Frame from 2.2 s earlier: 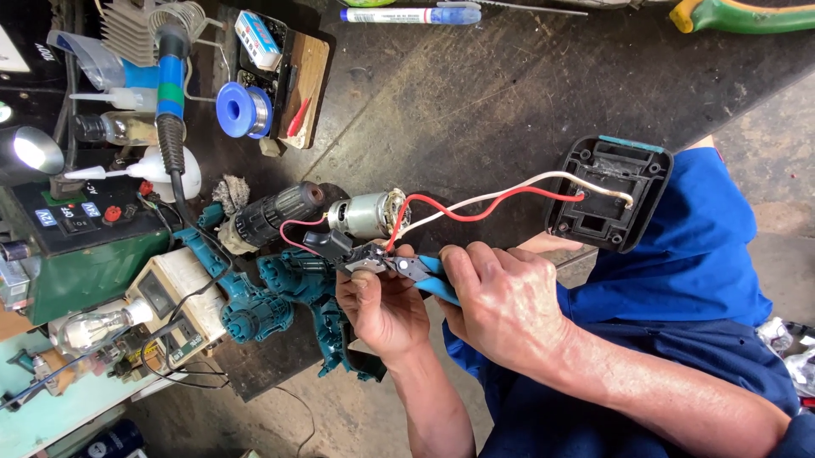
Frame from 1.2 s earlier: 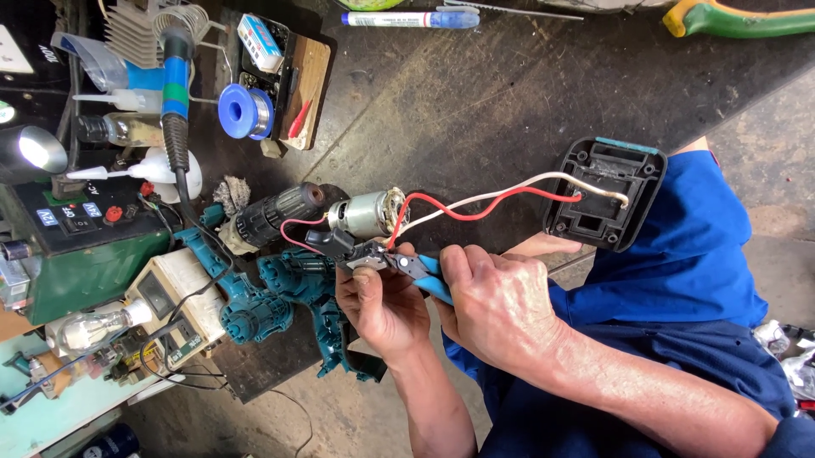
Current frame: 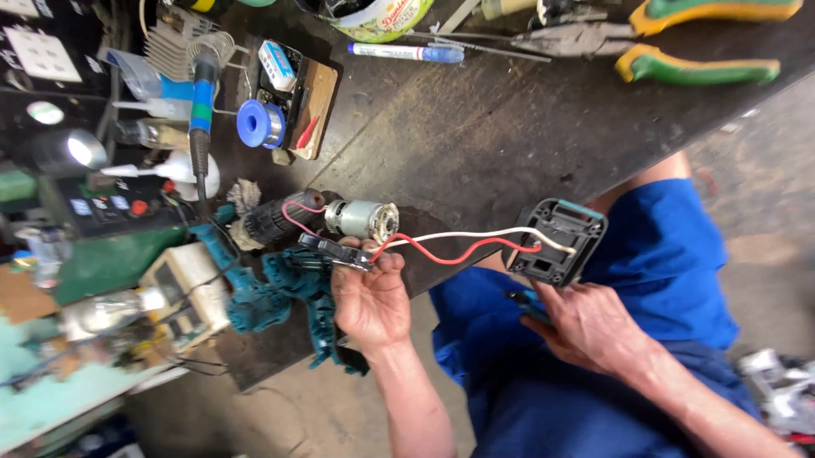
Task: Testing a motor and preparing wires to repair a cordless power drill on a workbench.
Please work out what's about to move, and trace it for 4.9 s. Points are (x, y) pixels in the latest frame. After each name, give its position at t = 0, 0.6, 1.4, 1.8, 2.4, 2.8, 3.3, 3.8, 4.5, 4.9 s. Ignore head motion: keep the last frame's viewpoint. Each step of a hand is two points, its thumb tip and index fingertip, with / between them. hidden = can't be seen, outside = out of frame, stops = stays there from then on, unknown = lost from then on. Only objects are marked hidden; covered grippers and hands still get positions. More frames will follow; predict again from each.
blue-handled wire cutters: (527, 303) (515, 158) (446, 115) stops
black trigger switch with wires: (340, 252) (279, 248) (254, 274) (253, 269) (279, 306) (254, 318) stops
black battery connector plate: (555, 243) (555, 243) (553, 227) (518, 225) (524, 204) (522, 173) (539, 166) (514, 199) (542, 155) (522, 154)
teal drill housing half: (312, 299) (312, 299) (312, 299) (312, 299) (312, 299) (312, 299) (312, 299) (314, 293) (328, 260) (327, 278)
left hand: (348, 269)/(352, 242) (316, 244)/(327, 241) (301, 267)/(302, 234) (297, 253)/(296, 216) (359, 303)/(364, 268) (359, 351)/(356, 329) (316, 349)/(276, 335) (329, 331)/(298, 313) (360, 281)/(320, 278) (349, 299)/(321, 285)
right hand: (529, 321)/(521, 275) (515, 175)/(528, 110) (469, 275)/(465, 239) (427, 288)/(417, 237) (424, 234)/(416, 215) (406, 211)/(387, 202) (418, 177)/(387, 163) (391, 270)/(369, 203) (459, 225)/(485, 192) (474, 210)/(455, 157)

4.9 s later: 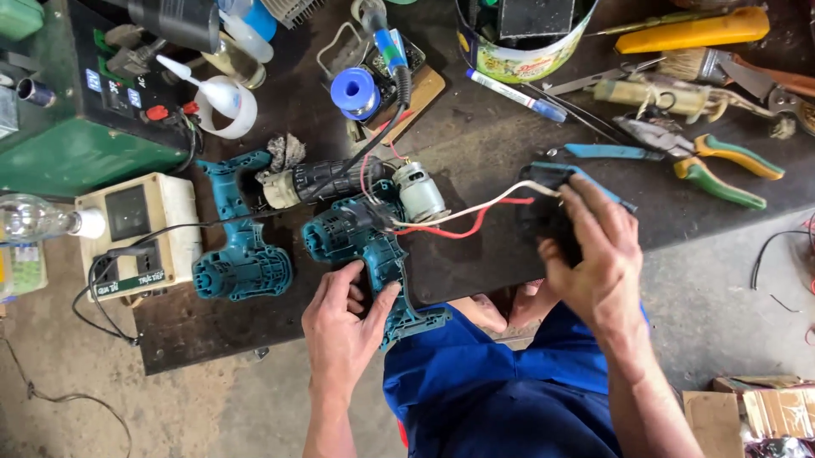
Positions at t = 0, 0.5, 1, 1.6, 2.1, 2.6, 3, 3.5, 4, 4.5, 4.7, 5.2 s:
black trigger switch with wires: (378, 216) (378, 216) (367, 219) (369, 218) (362, 222) (386, 227) (382, 252) (373, 252) (375, 253) (378, 253) (374, 253) (363, 253)
black battery connector plate: (555, 214) (563, 234) (564, 243) (528, 283) (478, 328) (456, 437) (410, 445) (408, 379) (419, 357) (414, 355) (422, 347) (444, 326)
teal drill housing half: (377, 261) (378, 264) (386, 278) stops
left hand: (395, 287)/(365, 266) (383, 289)/(358, 269) (377, 227)/(339, 195) (368, 229)/(358, 209) (379, 226)/(357, 213) (387, 254)/(384, 207) (383, 272)/(375, 236) (368, 276)/(360, 238) (371, 277)/(360, 240) (378, 274)/(365, 242) (372, 278)/(357, 238) (361, 282)/(349, 237)
right hand: (551, 239)/(562, 191) (535, 270)/(566, 195) (535, 256)/(543, 229) (525, 304)/(527, 274) (454, 343)/(460, 313) (444, 363)/(429, 367) (391, 378)/(381, 396) (399, 385)/(413, 363) (400, 312)/(412, 303) (381, 335)/(388, 318) (421, 305)/(420, 291) (428, 256)/(458, 192)

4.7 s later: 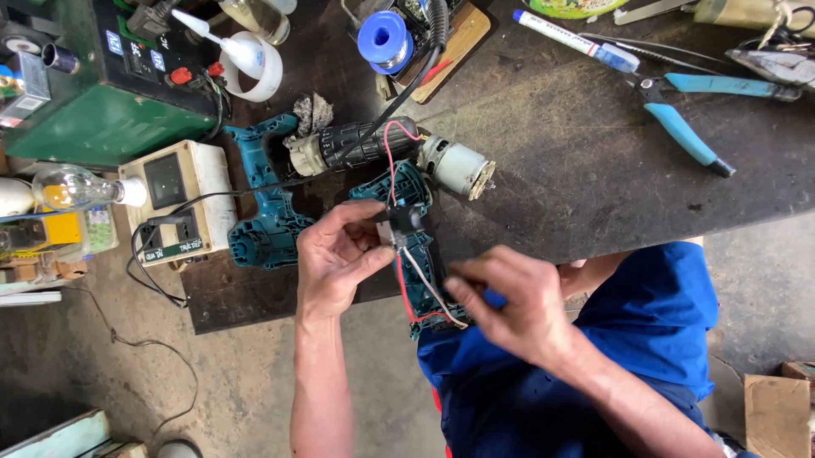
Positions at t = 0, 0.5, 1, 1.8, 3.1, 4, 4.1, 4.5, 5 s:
silver drill motor: (458, 168) (458, 168) (527, 165) (459, 186) (468, 182) (479, 192) (479, 193) (486, 198) (495, 221)
black trigger switch with wires: (400, 225) (388, 227) (464, 241) (408, 267) (402, 271) (404, 286) (405, 288) (403, 289) (391, 320)
black battery connector plate: (450, 330) (480, 307) stops
teal drill housing half: (414, 258) (414, 258) (418, 233) (463, 235) stops
left hand: (396, 254)/(381, 211) (385, 257)/(372, 209) (462, 271)/(448, 218) (397, 262)/(399, 223) (405, 198)/(419, 180) (418, 230)/(429, 210) (421, 234)/(433, 215) (415, 250)/(417, 208) (390, 282)/(426, 234)
right hand: (448, 285)/(448, 270) (457, 231)/(493, 158) (531, 191)/(554, 140) (470, 221)/(484, 164) (491, 212)/(495, 172) (488, 220)/(491, 170) (488, 226)/(483, 172) (479, 232)/(484, 177) (501, 241)/(491, 194)

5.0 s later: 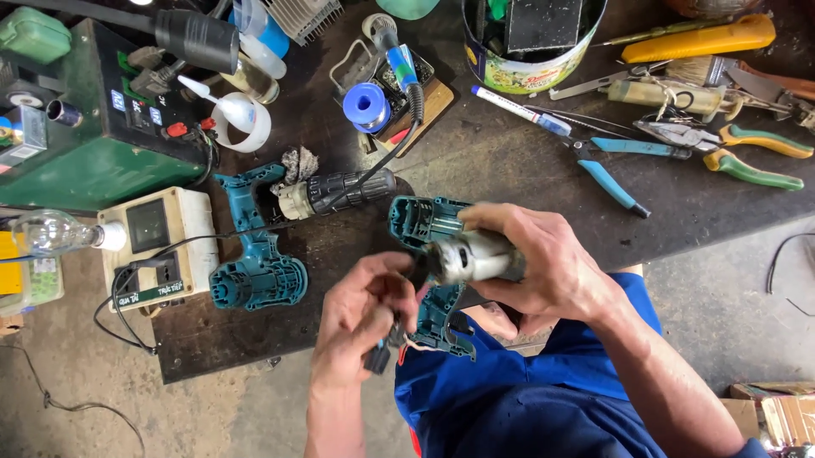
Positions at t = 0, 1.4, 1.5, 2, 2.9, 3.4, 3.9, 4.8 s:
silver drill motor: (471, 257) (466, 296) (472, 293) (462, 231) (435, 226) (439, 225) (444, 225) (458, 226)
black trigger switch with wires: (383, 349) (406, 373) (409, 378) (383, 309) (370, 284) (378, 283) (369, 289) (370, 292)
teal drill housing half: (437, 274) (437, 274) (437, 274) (437, 274) (437, 274) (437, 274) (437, 274) (454, 275)
left hand: (383, 313)/(412, 270) (432, 317)/(431, 269) (437, 315)/(435, 272) (385, 275)/(396, 235) (383, 276)/(375, 233) (376, 266)/(369, 231) (395, 273)/(375, 234) (448, 236)/(461, 200)
right hand: (476, 274)/(467, 234) (473, 273)/(477, 318) (463, 319)/(470, 274) (453, 261)/(466, 211) (428, 241)/(438, 207) (467, 249)/(464, 210) (526, 249)/(531, 209) (483, 268)/(504, 196)

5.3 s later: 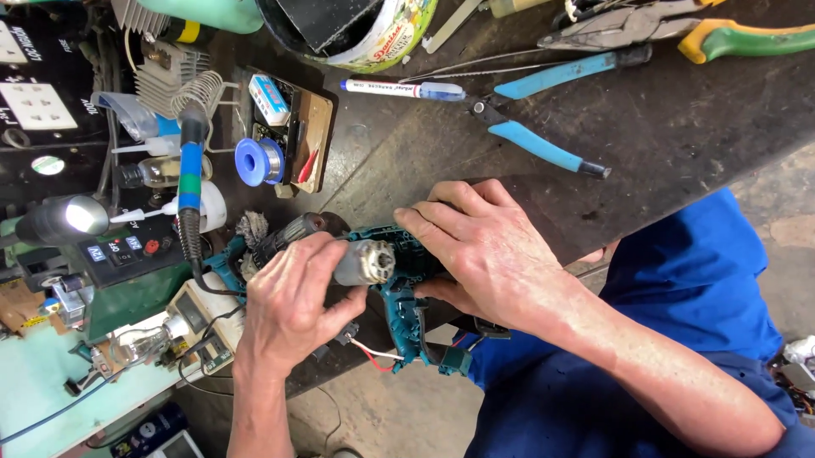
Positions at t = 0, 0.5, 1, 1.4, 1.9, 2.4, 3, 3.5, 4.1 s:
silver drill motor: (364, 262) (366, 256) (369, 255) (374, 252) (378, 249) (380, 245) (374, 246) (378, 245) (379, 251)
teal drill housing half: (402, 299) (402, 294) (402, 291) (402, 291) (402, 291) (402, 291) (404, 282) (415, 272) (398, 293)
left hand: (357, 273)/(341, 246) (366, 276)/(351, 239) (369, 271)/(353, 237) (372, 275)/(368, 230) (377, 266)/(370, 226) (380, 265)/(375, 223) (374, 261)/(372, 223) (376, 257)/(370, 221) (381, 266)/(372, 227)
right hand: (421, 295)/(400, 213) (431, 280)/(419, 209) (531, 293)/(525, 279) (528, 291)/(524, 279) (527, 291)/(519, 277) (532, 291)/(517, 277) (447, 242)/(423, 203) (522, 340)/(510, 317) (416, 344)/(445, 355)

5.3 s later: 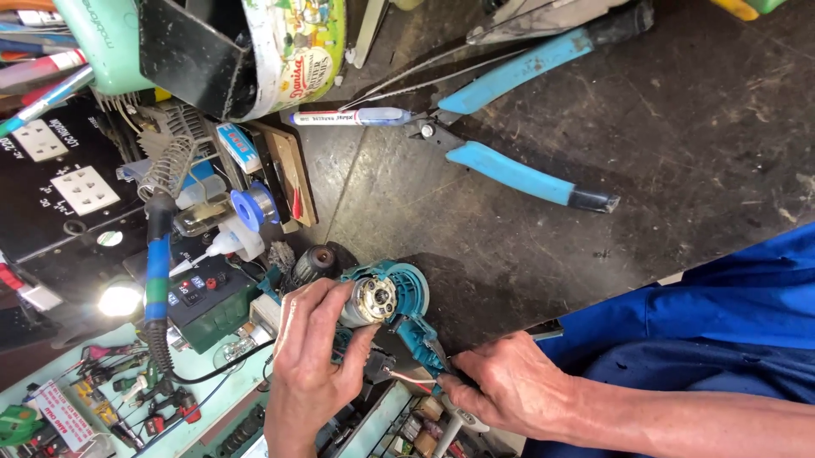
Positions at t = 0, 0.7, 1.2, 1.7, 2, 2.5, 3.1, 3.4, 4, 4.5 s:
silver drill motor: (371, 300) (372, 300) (374, 297) (369, 295) (368, 297) (369, 291) (378, 298) (377, 287) (405, 271) (405, 271)
teal drill housing half: (413, 324) (411, 325) (412, 323) (410, 324) (408, 324) (405, 321) (419, 323) (405, 320) (434, 304) (439, 306)
left hand: (372, 323)/(350, 284) (372, 323)/(356, 281) (371, 316)/(358, 278) (371, 314)/(352, 276) (370, 317)/(348, 277) (369, 314)/(348, 267) (373, 316)/(353, 285) (365, 320)/(339, 296) (359, 367)/(338, 336) (363, 358)/(343, 330)
right hand: (442, 381)/(476, 385) (441, 382)/(475, 384) (442, 378)/(474, 379) (440, 376)/(471, 376) (438, 378)/(471, 380) (433, 380)/(469, 383) (442, 382)/(473, 381) (463, 377)/(483, 368) (514, 361)/(527, 344) (516, 362)/(535, 348)

